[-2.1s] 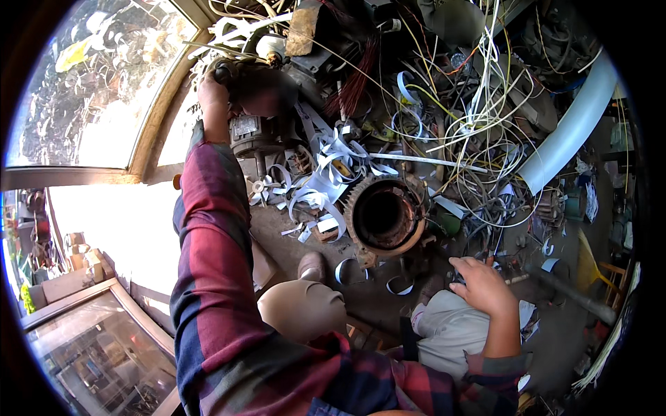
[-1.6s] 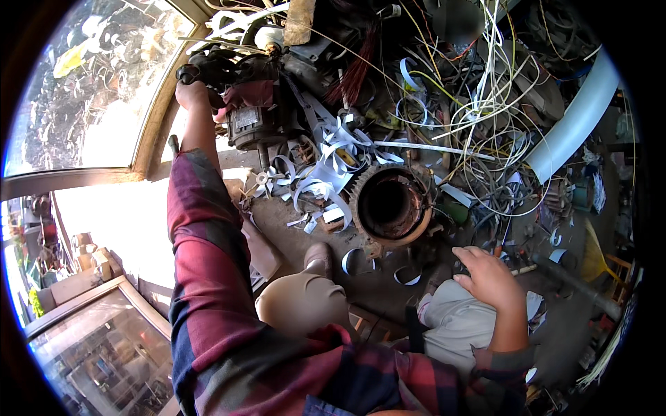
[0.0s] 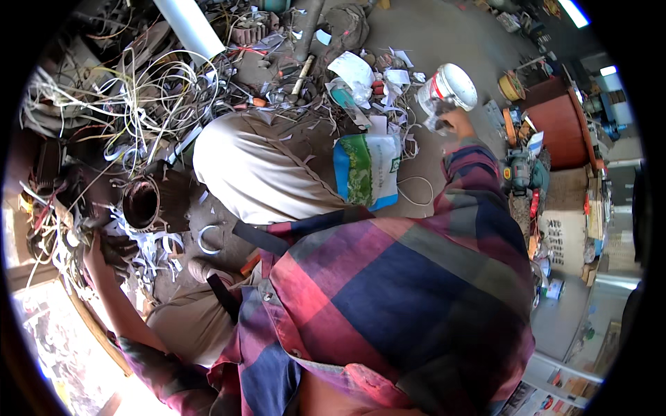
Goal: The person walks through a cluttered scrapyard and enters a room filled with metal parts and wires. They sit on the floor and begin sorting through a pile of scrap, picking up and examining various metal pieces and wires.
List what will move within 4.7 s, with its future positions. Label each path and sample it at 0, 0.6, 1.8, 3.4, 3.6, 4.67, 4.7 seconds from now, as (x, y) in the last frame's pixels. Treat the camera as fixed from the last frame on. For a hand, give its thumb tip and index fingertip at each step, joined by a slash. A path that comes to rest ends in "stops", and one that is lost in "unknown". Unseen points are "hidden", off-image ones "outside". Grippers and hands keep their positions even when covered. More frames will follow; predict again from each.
left hand: (95, 231)/(97, 227) (99, 272)/(99, 276) (155, 261)/(146, 253) (118, 290)/(119, 286) (113, 281)/(113, 277) (106, 273)/(103, 271) (109, 270)/(106, 268)
right hand: (444, 115)/(446, 109) (185, 83)/(170, 79) (151, 178)/(141, 178) (162, 180)/(150, 178) (161, 182)/(150, 180) (157, 188)/(146, 189) (157, 187)/(146, 187)

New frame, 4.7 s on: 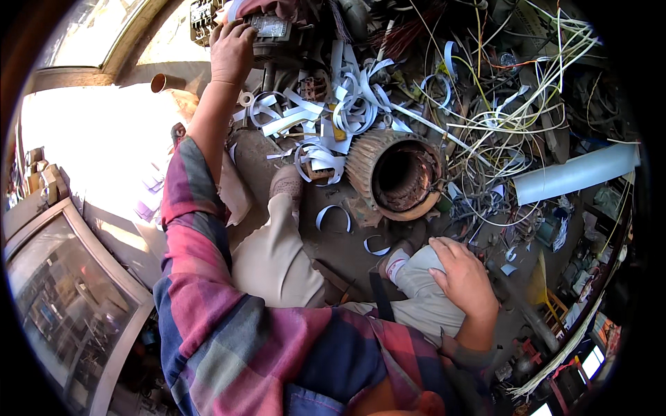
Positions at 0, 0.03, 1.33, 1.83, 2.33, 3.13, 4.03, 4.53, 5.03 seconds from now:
square metal terminal plate with wires: (313, 87) (313, 87) (310, 124) (239, 131) (155, 251) (216, 318) (196, 337) (196, 337) hidden
clear plastic bin of paper scraps: (187, 172) (187, 172) (187, 172) (187, 172) (187, 172) (187, 172) (187, 172) (182, 194) (142, 228)
left hand: (261, 47)/(265, 38) (269, 54)/(273, 46) (298, 127)/(300, 104) (199, 137)/(238, 126) (139, 258)/(150, 242) (222, 316)/(212, 317) (215, 276)/(213, 270) (213, 210)/(216, 203) (165, 245)/(173, 241)
right hand: (436, 273)/(438, 242) (437, 274)/(439, 242) (437, 288)/(440, 259) (426, 285)/(427, 260) (431, 282)/(430, 252) (462, 207)/(457, 190) (478, 250)/(477, 230) (470, 266)/(469, 246) (480, 262)/(478, 240)

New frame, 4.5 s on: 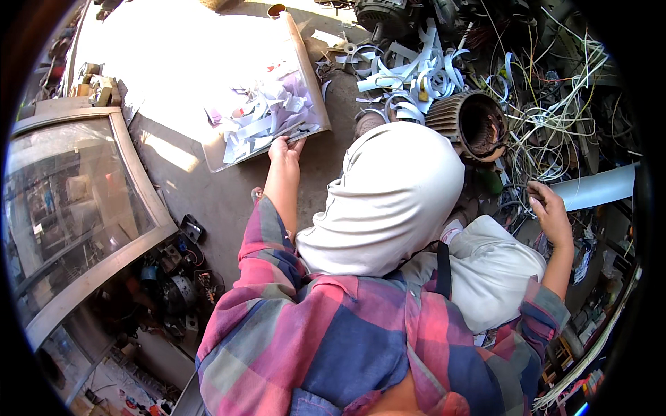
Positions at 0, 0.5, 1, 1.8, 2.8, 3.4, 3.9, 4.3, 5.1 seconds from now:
clear plastic bin of paper scraps: (265, 104) (201, 132) (182, 126) stops
bunch of white paper strips: (421, 73) (421, 73) (421, 73) (421, 73) (421, 73) (421, 73) (421, 73) (425, 85) (385, 83)
flat yellow tool: (427, 86) (427, 86) (427, 86) (427, 86) (427, 86) (427, 86) (427, 86) (427, 86) (387, 93)
small metal washer: hidden hidden (344, 50) outside outside hidden hidden hidden hidden
left hand: (284, 137)/(288, 133) (212, 168)/(221, 167) (339, 69)/(340, 65) outside outside (303, 72)/(302, 58) (403, 78)/(409, 60) (415, 89)/(434, 73) (370, 101)/(375, 89)
right hand: (534, 201)/(532, 183) (540, 204)/(537, 185) (556, 218)/(556, 203) (554, 229)/(557, 210) (554, 237)/(557, 218) (556, 234)/(557, 217) (557, 226)/(557, 211) (553, 216)/(552, 201) (555, 218)/(556, 203)

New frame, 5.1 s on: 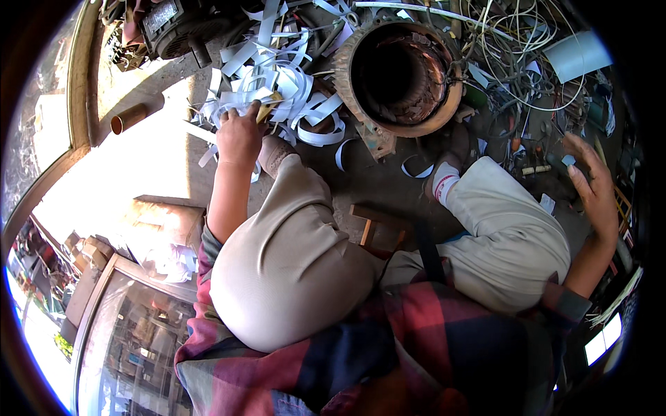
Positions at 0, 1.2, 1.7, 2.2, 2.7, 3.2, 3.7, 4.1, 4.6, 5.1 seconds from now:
rusty square metal frame: (318, 120) (319, 138) (264, 143) (235, 260) (69, 332) hidden hidden hidden hidden hidden
bunch of white paper strips: (260, 88) (253, 86) (253, 86) (253, 86) (253, 86) (253, 86) (253, 86) (253, 86) (271, 85) (255, 136)
left hand: (262, 123)/(256, 104) (310, 140)/(296, 122) (245, 152)/(250, 142) (237, 259)/(238, 256) (84, 340)/(87, 333) (133, 268)/(121, 244) (167, 164)/(160, 146) (251, 112)/(249, 73) (276, 83)/(270, 45) (236, 162)/(224, 154)
right hand: (574, 168)/(571, 136) (563, 161)/(556, 124) (565, 175)/(558, 137) (536, 180)/(529, 139) (541, 146)/(535, 111) (518, 193)/(512, 161) (491, 273)/(486, 260) (521, 247)/(522, 218) (529, 235)/(529, 190) (529, 245)/(522, 203)

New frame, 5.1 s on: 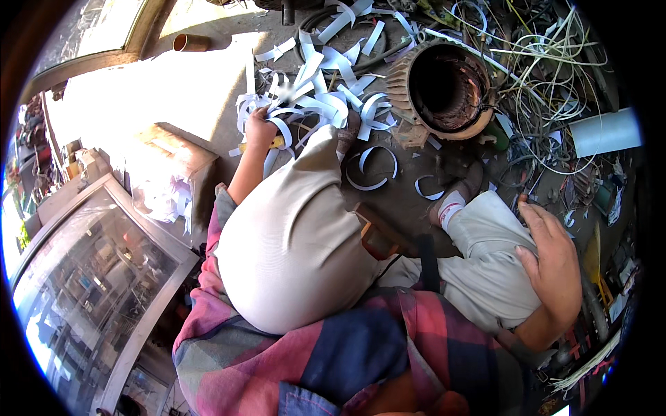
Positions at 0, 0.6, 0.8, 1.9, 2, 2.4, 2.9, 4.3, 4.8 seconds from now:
bunch of white paper strips: (307, 99) (320, 96) (320, 96) (320, 96) (320, 96) (320, 96) (320, 96) (320, 96) (307, 128)
short flat metal bar: hidden (293, 118) (295, 119) hidden hidden (292, 112) (259, 225) hidden hidden
left hand: (276, 117)/(268, 106) (282, 96)/(281, 90) (292, 96)/(289, 82) (295, 92)/(292, 71) (292, 98)/(289, 79) (296, 120)/(291, 107) (258, 218)/(251, 222) (287, 92)/(265, 65) (292, 164)/(293, 145)
right hand: (527, 253)/(528, 206) (526, 248)/(527, 206) (526, 250)/(526, 207) (523, 256)/(524, 210) (525, 255)/(525, 211) (518, 257)/(522, 217) (487, 245)/(488, 203) (519, 242)/(521, 207) (525, 244)/(523, 201)

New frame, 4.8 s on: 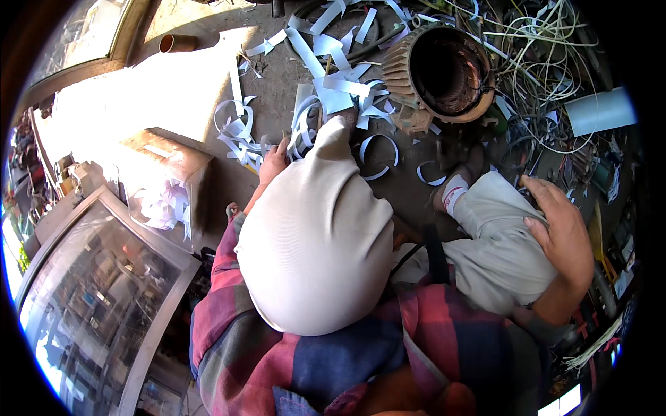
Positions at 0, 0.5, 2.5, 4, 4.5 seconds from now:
bunch of white paper strips: (302, 123) (319, 93) stops
left hand: (289, 162)/(288, 142) (295, 85)/(301, 77) outside unknown
right hand: (536, 223)/(531, 180) (531, 236)/(535, 194) (548, 241)/(556, 195) (546, 246)/(557, 199) (550, 247)/(557, 197)

